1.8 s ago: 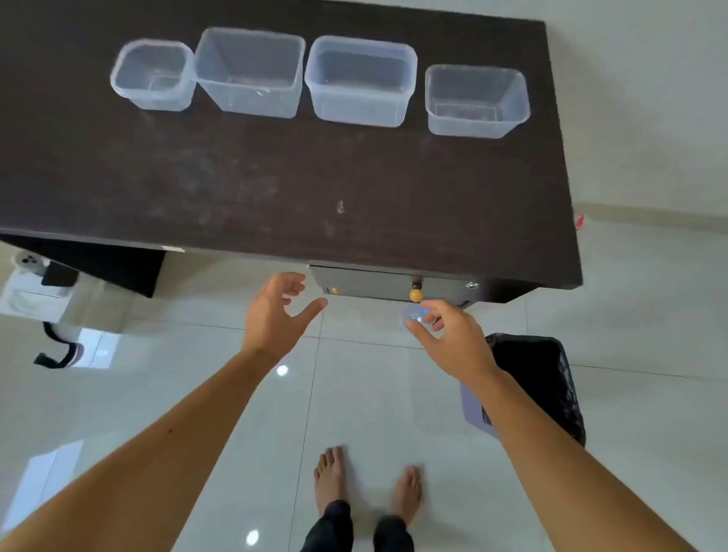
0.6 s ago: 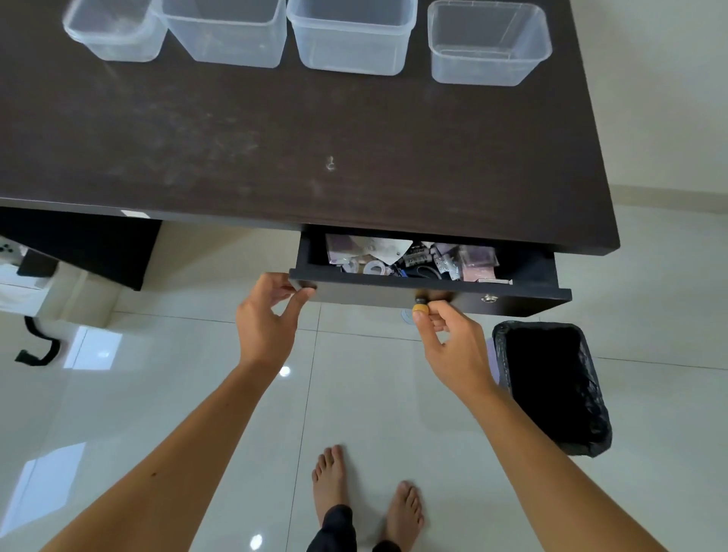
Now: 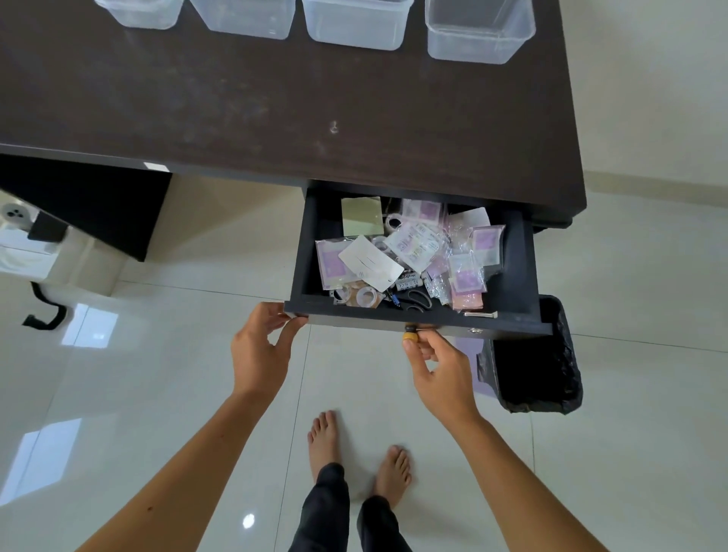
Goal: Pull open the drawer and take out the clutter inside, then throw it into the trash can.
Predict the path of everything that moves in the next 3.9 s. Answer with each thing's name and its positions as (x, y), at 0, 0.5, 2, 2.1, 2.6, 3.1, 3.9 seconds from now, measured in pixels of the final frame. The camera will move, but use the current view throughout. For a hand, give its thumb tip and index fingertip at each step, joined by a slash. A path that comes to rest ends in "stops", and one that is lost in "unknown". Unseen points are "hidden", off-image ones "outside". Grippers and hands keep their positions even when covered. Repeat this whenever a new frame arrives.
black drawer with yellow knob: (416, 267) (416, 266) (414, 286) stops
bunch of clear and purple plastic wrappers: (409, 253) (409, 253) (409, 253) (409, 253) (409, 253) (418, 260) (411, 273)
left hand: (300, 320)/(288, 316) (298, 322)/(287, 314) (294, 359)/(282, 345) (296, 360)/(282, 341) (354, 314)/(332, 281) (370, 296)/(355, 256) (375, 287)/(365, 283)
right hand: (409, 342)/(408, 342) (408, 343)/(407, 343) (411, 384)/(412, 374) (417, 386)/(418, 375) (424, 298)/(439, 275) (432, 253)/(433, 256) (419, 279)/(425, 268)

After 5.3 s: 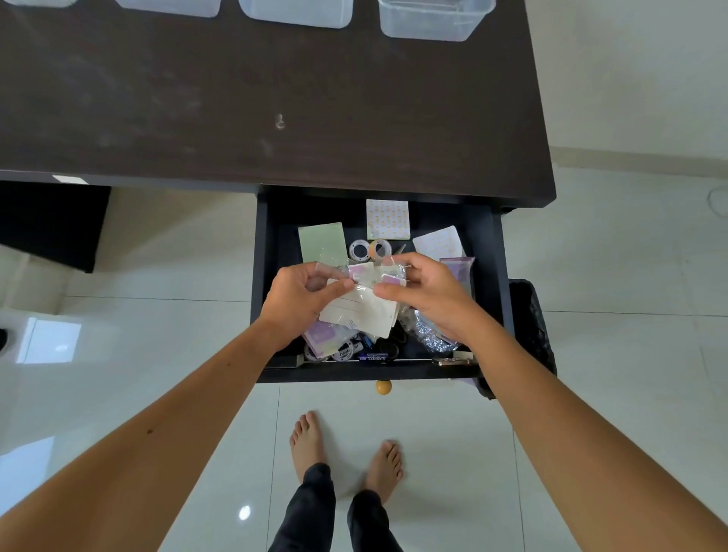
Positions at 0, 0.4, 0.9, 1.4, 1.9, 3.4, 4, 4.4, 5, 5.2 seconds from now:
bunch of clear and purple plastic wrappers: (362, 300) (360, 306) (346, 293) (341, 285) (341, 287) (260, 262) (284, 263) (321, 264) (468, 270) (547, 285)
left hand: (350, 285)/(346, 282) (355, 299)/(356, 291) (339, 282)/(335, 282) (330, 272)/(329, 273) (330, 275)/(330, 276) (260, 273)/(255, 264) (283, 274)/(277, 262) (321, 270)/(308, 259) (470, 276)/(453, 274) (546, 284)/(530, 281)
right hand: (373, 287)/(382, 264) (377, 296)/(381, 266) (455, 276)/(436, 259) (430, 291)/(427, 252) (430, 320)/(432, 294) (350, 302)/(347, 282) (381, 294)/(382, 280) (405, 285)/(408, 276) (487, 285)/(490, 264) (560, 297)/(564, 286)

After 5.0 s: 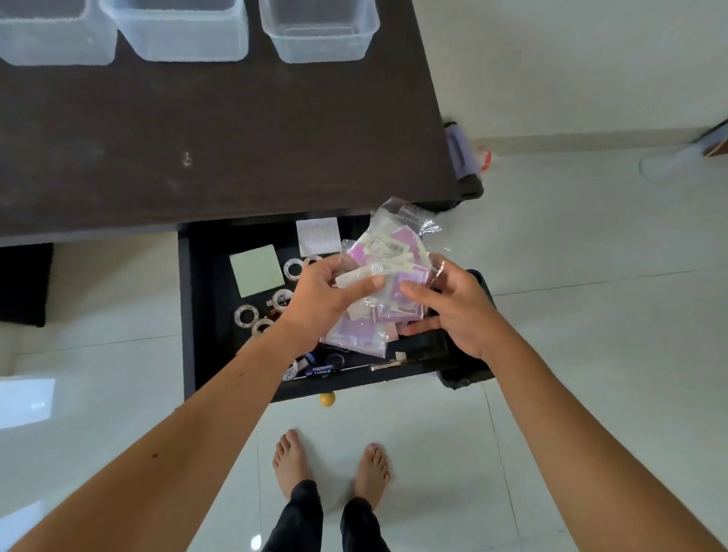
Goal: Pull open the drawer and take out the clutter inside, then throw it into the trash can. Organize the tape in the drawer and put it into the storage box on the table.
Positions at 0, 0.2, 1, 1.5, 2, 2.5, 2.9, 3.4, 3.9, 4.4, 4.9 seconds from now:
bunch of clear and purple plastic wrappers: (382, 277) (455, 280) (513, 330) (494, 328) (488, 337) hidden hidden hidden hidden hidden hidden
small yellowish tape roll: (335, 283) (335, 283) (335, 283) (335, 283) (335, 283) (335, 283) (335, 283) (335, 283) (321, 285) (285, 291) (273, 290)
small yellowish tape roll: (314, 266) (314, 266) (314, 266) (314, 266) (314, 266) (314, 266) (314, 266) (314, 266) (314, 266) (314, 266) (294, 272)
left hand: (383, 282)/(370, 282) (452, 279)/(438, 279) (502, 329)/(485, 321) (482, 322)/(452, 309) (499, 324)/(472, 307) (517, 310)/(497, 285) (317, 300)/(307, 285) (277, 308)/(269, 292) (284, 298)/(281, 284) (278, 294)/(278, 291) (266, 293)/(268, 286)
right hand: (403, 288)/(406, 267) (470, 289)/(475, 277) (521, 343)/(535, 330) (507, 333)/(521, 322) (527, 337)/(534, 325) (535, 310)/(541, 290) (396, 302)/(399, 277) (335, 284)/(343, 261) (326, 282)/(329, 274) (315, 271)/(323, 256) (297, 287)/(304, 267)

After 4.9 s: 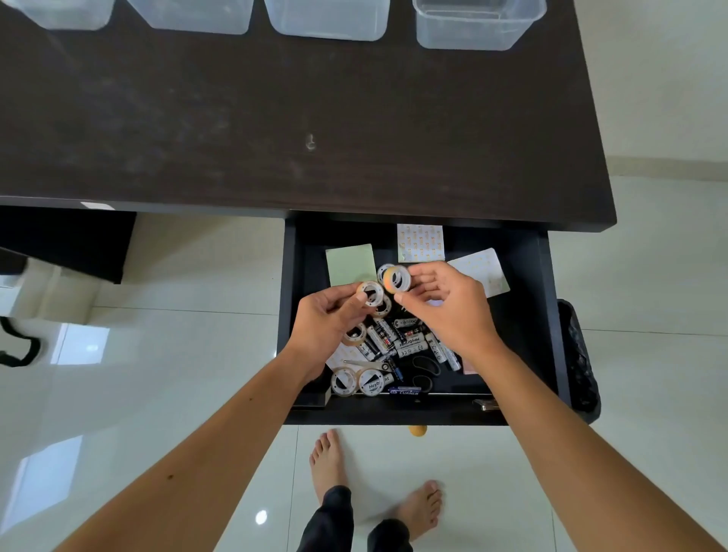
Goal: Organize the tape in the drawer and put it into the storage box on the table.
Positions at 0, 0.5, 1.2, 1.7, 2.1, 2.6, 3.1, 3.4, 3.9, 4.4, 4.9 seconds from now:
small yellowish tape roll: (370, 295) (368, 293) (361, 298) (364, 288) (359, 292) (359, 292) (373, 297) (376, 300) (377, 305) (380, 310) (379, 303)
small yellowish tape roll: (396, 279) (377, 291) (368, 294) (370, 286) (365, 290) (365, 292) (379, 299) (382, 300) (382, 307) hidden hidden
small yellowish tape roll: (386, 274) (386, 274) (390, 275) (384, 284) (372, 290) (370, 292) (384, 302) (388, 304) (386, 310) hidden hidden
small yellowish tape roll: (381, 305) (381, 305) (381, 305) (381, 305) (381, 305) (391, 294) (403, 290) (402, 294) (397, 301) (383, 308) (381, 302)
left hand: (364, 297)/(363, 289) (374, 300)/(370, 287) (368, 300)/(360, 291) (369, 291)/(364, 284) (370, 298)/(361, 286) (369, 299)/(361, 287) (385, 308)/(380, 292) (384, 312)/(382, 295) (392, 310)/(384, 295) (389, 306)/(383, 297) (381, 308)/(375, 295)
right hand: (400, 297)/(408, 275) (383, 306)/(383, 277) (391, 287)/(392, 261) (388, 300)/(381, 267) (390, 310)/(387, 269) (390, 310)/(395, 284) (407, 311)/(406, 273) (401, 315)/(401, 276) (399, 322)/(399, 280) (396, 320)/(388, 285) (387, 323)/(385, 281)

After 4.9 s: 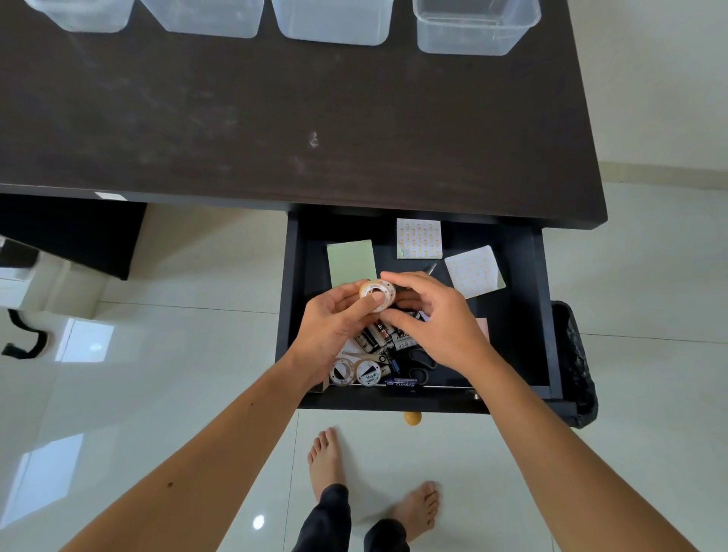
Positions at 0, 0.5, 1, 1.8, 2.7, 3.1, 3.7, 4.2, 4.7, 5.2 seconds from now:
small yellowish tape roll: (377, 295) (371, 295) (323, 281) (282, 295) (281, 295) (281, 296) (280, 301) (269, 312) (264, 313) (259, 316)
small yellowish tape roll: (379, 294) (374, 294) (324, 281) (281, 295) (280, 296) (282, 296) (280, 302) (268, 313) (264, 314) (258, 317)
small yellowish tape roll: (351, 325) (351, 325) (351, 325) (330, 312) (372, 357) (375, 361) (359, 349) (349, 357) stops
small yellowish tape roll: (367, 372) (367, 372) (367, 372) (367, 372) (367, 372) (366, 374) (350, 362) (339, 363) stops
left hand: (378, 299)/(374, 288) (373, 298)/(367, 284) (324, 283)/(323, 273) (279, 299)/(280, 286) (277, 298)/(282, 287) (280, 299)/(283, 289) (278, 305)/(281, 294) (266, 315)/(269, 304) (261, 317)/(267, 304) (254, 319)/(260, 306)
right hand: (384, 314)/(382, 273) (380, 315)/(379, 273) (384, 320)/(378, 297) (323, 328)/(323, 294) (374, 374)/(352, 347) (378, 379)/(357, 361) (360, 368)/(334, 343) (348, 377)/(324, 356) (351, 373)/(325, 350) (347, 373)/(332, 358)

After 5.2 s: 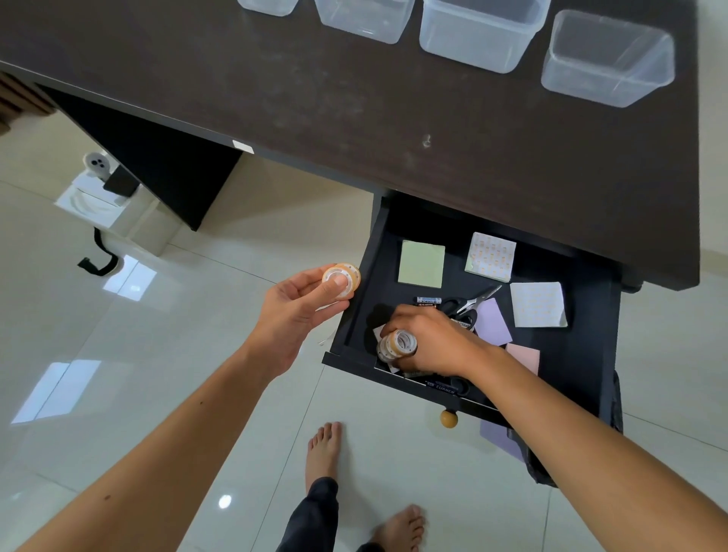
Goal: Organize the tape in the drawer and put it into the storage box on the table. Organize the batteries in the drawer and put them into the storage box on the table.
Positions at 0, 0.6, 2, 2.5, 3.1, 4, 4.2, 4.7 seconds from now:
small yellowish tape roll: (340, 281) (323, 202) outside hidden hidden hidden hidden hidden
small yellowish tape roll: (342, 280) (325, 201) outside hidden hidden hidden hidden hidden
small yellowish tape roll: (403, 343) hidden outside hidden hidden hidden hidden hidden
small yellowish tape roll: (391, 347) hidden outside hidden hidden hidden hidden hidden
small yellowish tape roll: (386, 351) hidden outside hidden hidden hidden hidden hidden
left hand: (339, 281)/(340, 273) (320, 197)/(324, 199) outside outside outside (433, 310)/(428, 284) (434, 321)/(430, 294) (432, 337)/(431, 295)
right hand: (394, 361)/(384, 343) (396, 266)/(392, 229) outside outside outside (485, 331)/(488, 302) (471, 341)/(471, 317) (455, 324)/(456, 316)

